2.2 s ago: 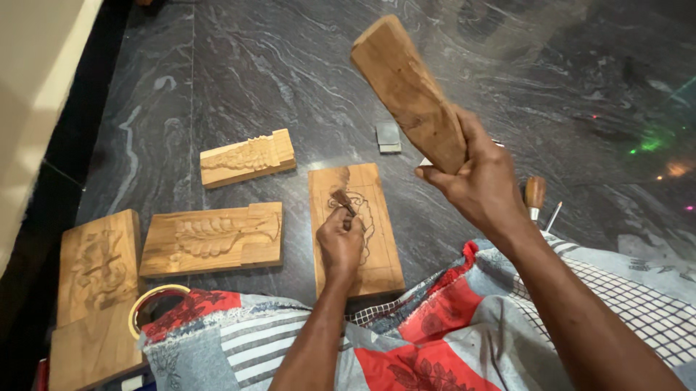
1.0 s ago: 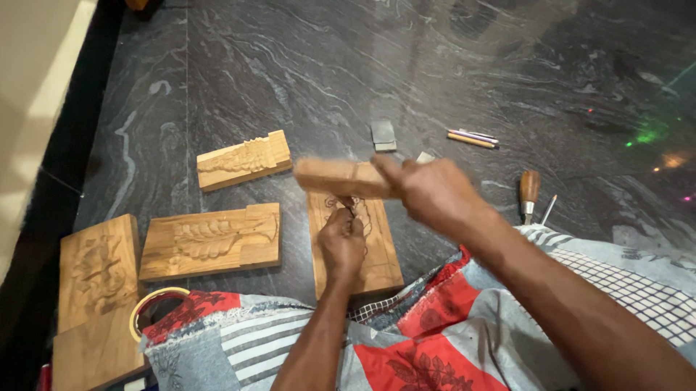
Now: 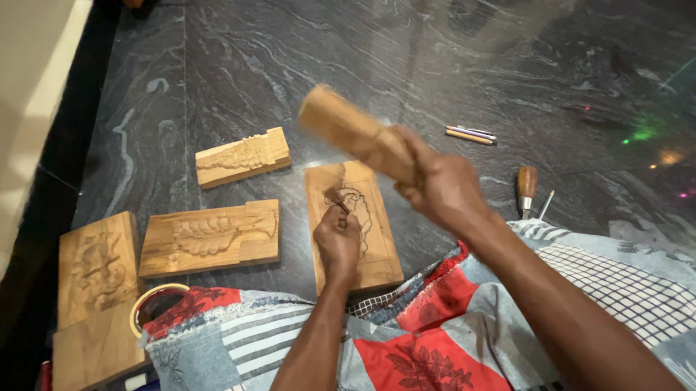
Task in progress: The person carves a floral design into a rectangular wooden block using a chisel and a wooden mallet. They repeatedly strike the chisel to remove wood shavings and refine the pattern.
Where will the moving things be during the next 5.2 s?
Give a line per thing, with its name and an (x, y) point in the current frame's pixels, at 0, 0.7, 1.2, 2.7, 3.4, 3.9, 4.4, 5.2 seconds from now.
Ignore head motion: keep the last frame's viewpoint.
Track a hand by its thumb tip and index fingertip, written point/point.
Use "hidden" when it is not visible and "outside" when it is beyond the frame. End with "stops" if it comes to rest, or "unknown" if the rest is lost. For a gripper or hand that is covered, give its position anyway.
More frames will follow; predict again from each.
wooden mallet: (361, 136) (357, 179) (451, 196) (399, 215) (415, 222) (428, 229) (456, 203) (414, 206)
small thin chisel: (340, 203) (350, 210) (291, 215) (301, 224) (299, 230) (321, 227) (291, 228) (294, 236)
left hand: (353, 216)/(353, 218) (359, 220)/(356, 220) (301, 214)/(301, 214) (321, 225)/(318, 221) (314, 231)/(318, 232) (336, 235)/(339, 231) (308, 228)/(309, 225) (313, 239)/(310, 237)
right hand: (404, 192)/(402, 133) (410, 193)/(375, 150) (436, 241)/(449, 224) (391, 256)/(398, 259) (398, 254)/(404, 257) (402, 253)/(411, 255) (427, 237)/(436, 239) (403, 244)/(407, 246)

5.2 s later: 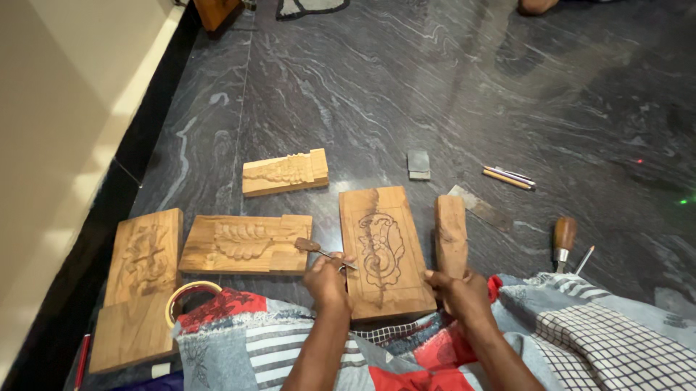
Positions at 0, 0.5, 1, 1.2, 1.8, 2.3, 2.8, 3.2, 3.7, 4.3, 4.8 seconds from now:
wooden mallet: (451, 241) (478, 265) (487, 268) (485, 273) (463, 240) stops
small thin chisel: (324, 253) (281, 235) (332, 261) stops
flat metal scraper blade: (480, 207) (480, 207) (480, 207) (480, 207) (480, 207) (483, 205) (467, 212) (483, 214) (421, 247) (429, 257) (347, 180)
left hand: (341, 257)/(338, 255) (291, 249)/(300, 250) (324, 272)/(327, 251) (326, 278)/(327, 251) (335, 290)/(332, 286) (341, 297)/(341, 291) (338, 296)/(338, 298) (350, 294)/(351, 293) (410, 274)/(409, 225) (430, 281)/(421, 248) (363, 207)/(358, 194)
right hand: (430, 275)/(435, 277) (456, 274)/(459, 280) (447, 274)/(443, 277) (440, 281)/(442, 281) (526, 217)/(531, 209) (491, 229)/(513, 211) (513, 228)/(527, 219) (484, 236)/(497, 232) (418, 252)/(426, 248) (421, 256)/(430, 250) (477, 274)/(503, 260)

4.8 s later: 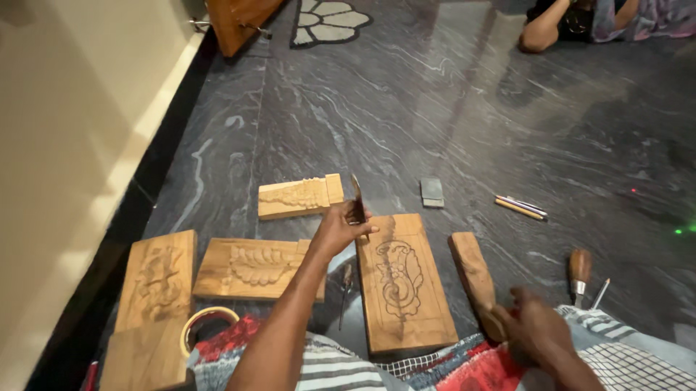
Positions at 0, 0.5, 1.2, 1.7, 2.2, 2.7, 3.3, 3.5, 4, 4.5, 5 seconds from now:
wooden mallet: (476, 282) (476, 282) (476, 282) (476, 282) (476, 282) (476, 282) (476, 282) (476, 282) (476, 282) (496, 284) (511, 285)
large chisel with round wooden handle: (580, 276) (580, 276) (565, 268) (554, 256) (392, 263) (344, 251) (341, 183) (340, 186) (342, 206) (378, 223) (374, 224)
flat metal scraper blade: (356, 201) (362, 219) (441, 247) (445, 253) (451, 261) (459, 272) stops
wooden block with drawn floral design: (402, 282) (402, 282) (402, 282) (402, 282) (402, 282) (402, 282) (402, 282) (401, 274) (416, 295) (425, 312) (425, 312)
left hand: (372, 229)/(366, 216) (377, 240)/(372, 222) (460, 264)/(441, 266) (471, 287)/(457, 288) (407, 249)/(421, 237) (333, 219)/(353, 220) (364, 166)/(357, 168) (360, 174)/(354, 173) (368, 193)/(358, 186) (406, 220)/(401, 208) (404, 216)/(395, 221)
right hand: (487, 303)/(512, 289) (473, 312)/(497, 296) (562, 293)/(571, 294) (551, 284)/(560, 280) (432, 285)/(429, 271) (499, 307)/(510, 306) (456, 305)/(490, 287) (372, 327)/(420, 279) (423, 374)/(418, 287) (492, 296)/(508, 300) (499, 292)/(512, 313)

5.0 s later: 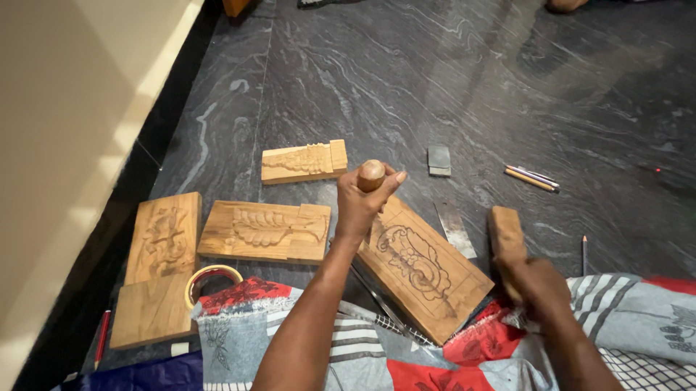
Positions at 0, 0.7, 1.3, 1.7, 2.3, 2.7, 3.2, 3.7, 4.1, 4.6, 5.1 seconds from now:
wooden mallet: (508, 248) (640, 176) hidden hidden hidden (581, 108) (491, 126) (540, 141) (642, 161) (432, 152) (533, 175)
large chisel with round wooden handle: (371, 180) (374, 183) (382, 187) (399, 197) (373, 182) (379, 192) (358, 183) (362, 184) (367, 183) stops
left hand: (402, 175)/(394, 181) (399, 183)/(398, 176) (405, 191)/(405, 182) (416, 204)/(419, 194) (395, 189)/(398, 180) (399, 197)/(400, 188) (378, 181)/(379, 172) (384, 186)/(387, 178) (390, 190)/(392, 181) (393, 189)/(393, 179) (393, 190)/(396, 186)
right hand: (499, 259)/(511, 280) (589, 222)/(609, 229) (567, 267)/(602, 264) (500, 255)/(520, 253) (505, 248)/(516, 250) (510, 200)/(524, 187) (499, 215)/(560, 142) (523, 230)/(588, 165) (564, 209)/(590, 220) (460, 227)/(487, 171) (519, 251)/(576, 196)

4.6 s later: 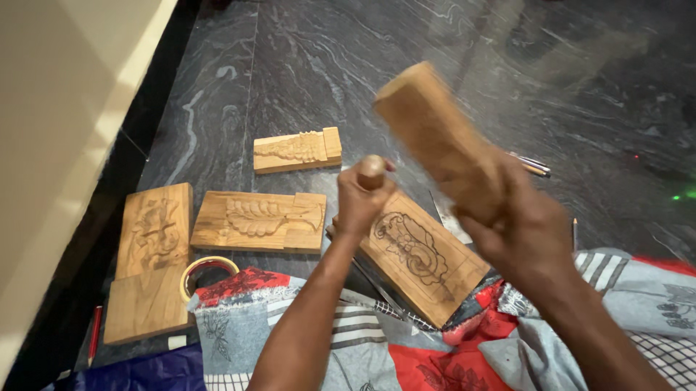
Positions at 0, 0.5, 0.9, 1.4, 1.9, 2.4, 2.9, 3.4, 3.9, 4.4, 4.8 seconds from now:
wooden mallet: (444, 141) (545, 165) (561, 160) (456, 113) (555, 168) (585, 166) (560, 165) (539, 165) (578, 187) outside (544, 184)
large chisel with round wooden handle: (371, 175) (373, 177) (385, 186) (385, 183) (385, 185) (400, 195) (387, 183) (383, 185) (390, 190) (395, 192) (388, 191)
left hand: (394, 181)/(394, 171) (394, 182)/(397, 178) (405, 190)/(408, 180) (409, 190)/(406, 188) (407, 193)/(410, 182) (416, 202)/(420, 191) (406, 192)/(409, 180) (405, 195)/(408, 182) (411, 199)/(415, 189) (413, 200)/(415, 191) (412, 197)/(413, 185)
right hand: (463, 219)/(491, 162) (525, 242)/(583, 186) (531, 245)/(596, 191) (472, 172)/(498, 113) (525, 239)/(586, 192) (542, 255)/(611, 204) (550, 202)/(595, 143) (513, 240)/(565, 197) (533, 259)/(606, 218) (522, 200)/(561, 148) (508, 253)/(563, 210)

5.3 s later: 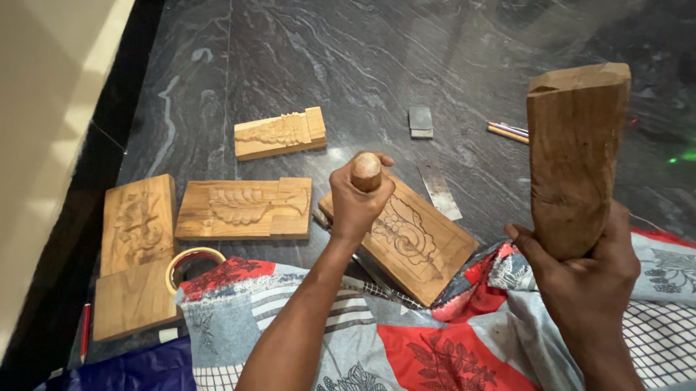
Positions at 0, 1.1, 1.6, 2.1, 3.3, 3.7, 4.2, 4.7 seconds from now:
wooden mallet: (574, 161) (522, 184) (546, 187) outside (572, 190) (463, 124) (545, 190) (534, 198)
large chisel with round wooden handle: (365, 173) (367, 176) (374, 177) (378, 182) (393, 198) (386, 193) (373, 187) (402, 207)
left hand: (388, 179)/(389, 167) (392, 181)/(396, 168) (395, 183)/(398, 171) (397, 188)/(400, 178) (411, 204)/(416, 189) (409, 199)/(410, 189) (396, 191)/(398, 178) (414, 210)/(422, 195)
right hand: (514, 230)/(568, 203) (488, 242)/(536, 201) (506, 247)/(553, 213) (622, 175)/(627, 200) (523, 255)/(576, 226) (487, 202)/(498, 176) (506, 253)/(557, 217) (503, 258)/(556, 217)

